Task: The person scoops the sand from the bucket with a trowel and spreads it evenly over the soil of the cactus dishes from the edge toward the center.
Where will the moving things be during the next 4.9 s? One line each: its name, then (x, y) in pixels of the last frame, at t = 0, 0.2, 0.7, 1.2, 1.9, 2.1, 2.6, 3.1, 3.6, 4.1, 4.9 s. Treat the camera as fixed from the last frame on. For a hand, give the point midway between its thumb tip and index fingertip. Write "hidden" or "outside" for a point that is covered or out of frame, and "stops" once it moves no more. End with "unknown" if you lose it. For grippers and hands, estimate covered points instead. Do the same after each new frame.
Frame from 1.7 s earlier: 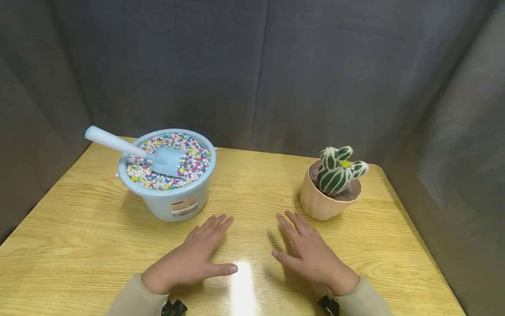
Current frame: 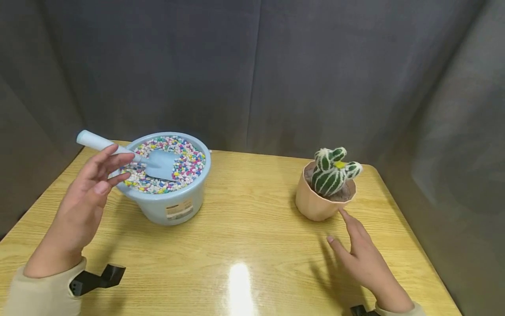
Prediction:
light blue plastic trowel: (137, 158) (137, 158) (137, 158) (137, 158) (136, 158) (136, 158) (136, 157) (127, 150) (130, 150) (134, 155) (141, 163)
left hand: (126, 162) (106, 157) (47, 143) (84, 137) (95, 136) (95, 136) (99, 137) (89, 123) (97, 121) unknown
right hand: (330, 217) (337, 214) (348, 200) unknown

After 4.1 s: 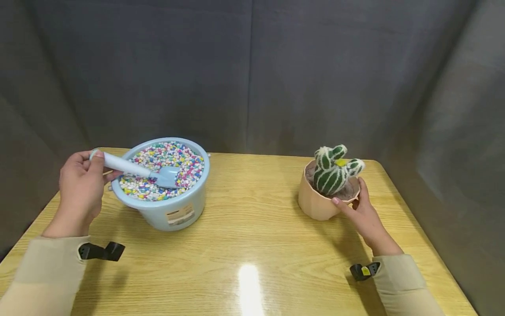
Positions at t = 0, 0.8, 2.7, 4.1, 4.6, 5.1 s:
light blue plastic trowel: (132, 162) (139, 169) (141, 160) (211, 157) (235, 161) (251, 166)

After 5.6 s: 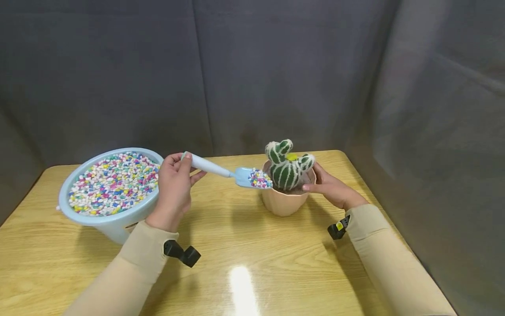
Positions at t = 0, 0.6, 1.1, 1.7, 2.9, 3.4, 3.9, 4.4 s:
left hand: (194, 154) (202, 157) (204, 154) (208, 149) stops

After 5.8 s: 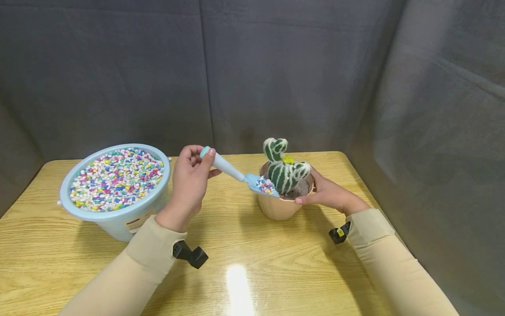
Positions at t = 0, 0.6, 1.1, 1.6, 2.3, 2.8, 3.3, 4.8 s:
light blue plastic trowel: (240, 176) (241, 178) (243, 179) (243, 179) (242, 179) (243, 179) (245, 181) (251, 184)
left hand: (216, 152) (218, 152) (220, 153) (218, 154) (218, 154) (218, 154) (220, 156) (231, 158)

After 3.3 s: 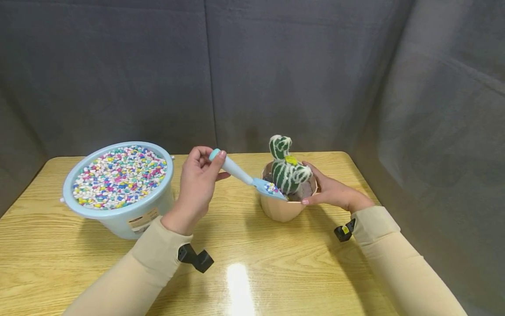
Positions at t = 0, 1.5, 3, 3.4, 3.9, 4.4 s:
light blue plastic trowel: (249, 180) (255, 183) (244, 180) (229, 175) (175, 168) (120, 163)
left hand: (224, 154) (235, 156) (221, 150) (199, 148) (134, 149) (67, 151)

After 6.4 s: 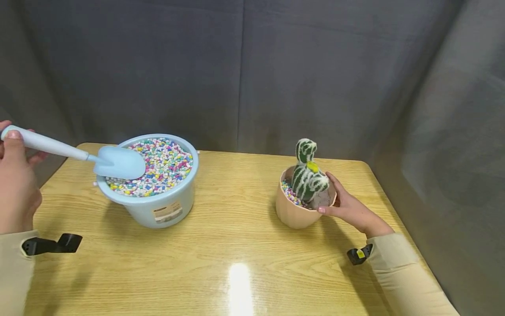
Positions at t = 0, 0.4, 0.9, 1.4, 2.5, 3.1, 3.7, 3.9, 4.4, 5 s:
light blue plastic trowel: (91, 158) (100, 157) (115, 162) (132, 166) (134, 169) (124, 165) (132, 158) (141, 158) (158, 159) (180, 161)

